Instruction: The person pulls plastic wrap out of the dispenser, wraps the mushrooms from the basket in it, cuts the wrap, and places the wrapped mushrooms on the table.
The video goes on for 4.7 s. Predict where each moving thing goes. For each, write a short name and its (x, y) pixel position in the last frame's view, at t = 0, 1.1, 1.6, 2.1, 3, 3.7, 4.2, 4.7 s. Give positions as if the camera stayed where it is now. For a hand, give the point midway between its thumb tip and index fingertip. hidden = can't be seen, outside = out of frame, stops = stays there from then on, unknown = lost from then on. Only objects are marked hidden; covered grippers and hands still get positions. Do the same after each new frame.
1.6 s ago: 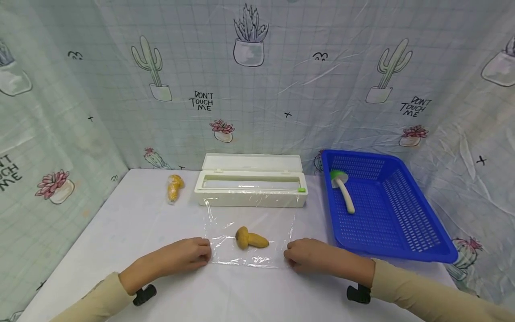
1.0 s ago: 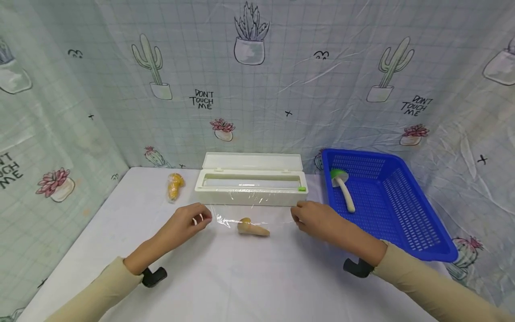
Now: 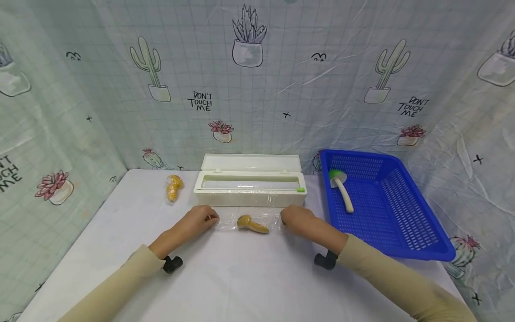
left hand: (215, 222) (239, 226) (234, 219) (238, 220) (205, 188) stops
right hand: (287, 227) (263, 221) (259, 223) (257, 225) (300, 192) (288, 191) (281, 189) (261, 193)

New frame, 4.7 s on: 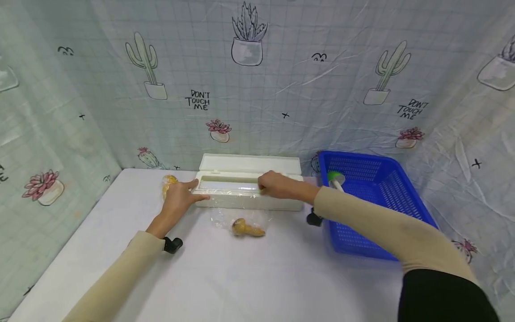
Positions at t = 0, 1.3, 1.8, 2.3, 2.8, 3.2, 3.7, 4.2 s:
clear plastic wrap sheet: (243, 221) (238, 223) (242, 220) (244, 241) (242, 234) (244, 231) (241, 227) (245, 225)
left hand: (201, 191) (200, 191) (215, 212) (217, 256) (221, 256) (228, 233) (232, 233) (234, 222)
right hand: (259, 195) (249, 200) (256, 212) (267, 253) (263, 251) (254, 233) (246, 229) (247, 225)

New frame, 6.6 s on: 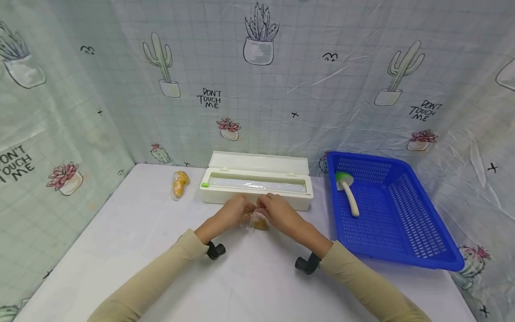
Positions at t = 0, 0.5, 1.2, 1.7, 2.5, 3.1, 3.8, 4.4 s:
yellow-brown mushroom: (258, 221) (250, 212) (251, 215) (251, 215) (257, 214) (256, 210) (250, 206) (250, 204)
clear plastic wrap sheet: (257, 221) (250, 213) (251, 215) (251, 215) (257, 214) (256, 212) (250, 206) (250, 204)
left hand: (253, 216) (251, 211) (247, 212) (251, 220) (253, 214) (246, 206) stops
right hand: (255, 213) (248, 228) (250, 221) (252, 215) (259, 218) (259, 212) (252, 213) (252, 219)

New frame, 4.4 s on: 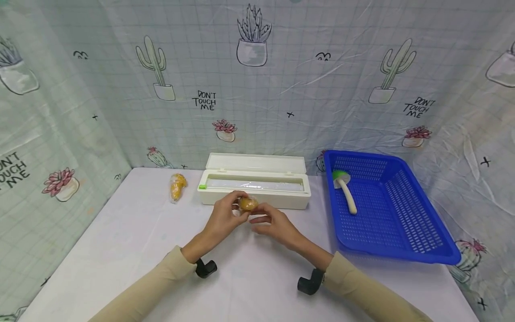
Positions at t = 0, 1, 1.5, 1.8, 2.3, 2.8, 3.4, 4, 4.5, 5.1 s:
yellow-brown mushroom: (248, 205) (229, 208) (221, 206) (218, 206) (210, 204) (201, 201) (192, 200) (181, 199) (185, 204) (180, 200)
clear plastic wrap sheet: (248, 205) (227, 209) (221, 206) (218, 206) (210, 204) (201, 201) (192, 200) (181, 199) (185, 204) (180, 200)
left hand: (247, 206) (232, 208) (224, 206) (220, 206) (211, 204) (203, 201) (195, 201) (186, 199) (186, 198) (178, 193)
right hand: (250, 220) (273, 215) (284, 213) (288, 211) (291, 210) (290, 209) (286, 209) (268, 210) (225, 216) (194, 207)

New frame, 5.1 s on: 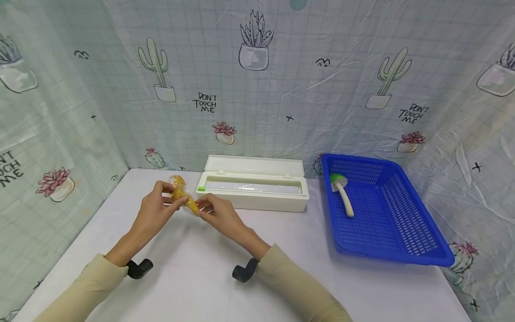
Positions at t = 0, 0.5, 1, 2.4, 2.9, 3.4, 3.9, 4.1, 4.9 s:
yellow-brown mushroom: (187, 201) (172, 189) (159, 189) (161, 193) stops
clear plastic wrap sheet: (187, 201) (172, 189) (159, 187) (161, 193) stops
left hand: (178, 195) (159, 183) (141, 184) (170, 179) (222, 183) (221, 185) (221, 188) (219, 188) (218, 176)
right hand: (194, 209) (177, 198) (160, 200) (214, 207) (281, 183) (280, 185) (281, 187) (282, 185) (284, 177)

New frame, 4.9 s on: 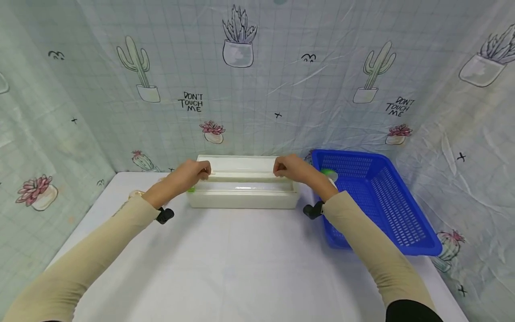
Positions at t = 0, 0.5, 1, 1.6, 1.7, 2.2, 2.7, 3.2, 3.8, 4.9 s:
clear plastic wrap sheet: (242, 182) (243, 179) (244, 175) (244, 171) (243, 171) (243, 171) (243, 170) (245, 172) (243, 169) (245, 178)
left hand: (207, 176) (201, 171) (202, 164) (201, 160) (199, 160) (195, 155) (195, 154) (195, 154) (188, 151) (182, 177)
right hand: (274, 175) (279, 164) (284, 158) (286, 152) (285, 152) (287, 151) (290, 152) (295, 155) (297, 152) (309, 177)

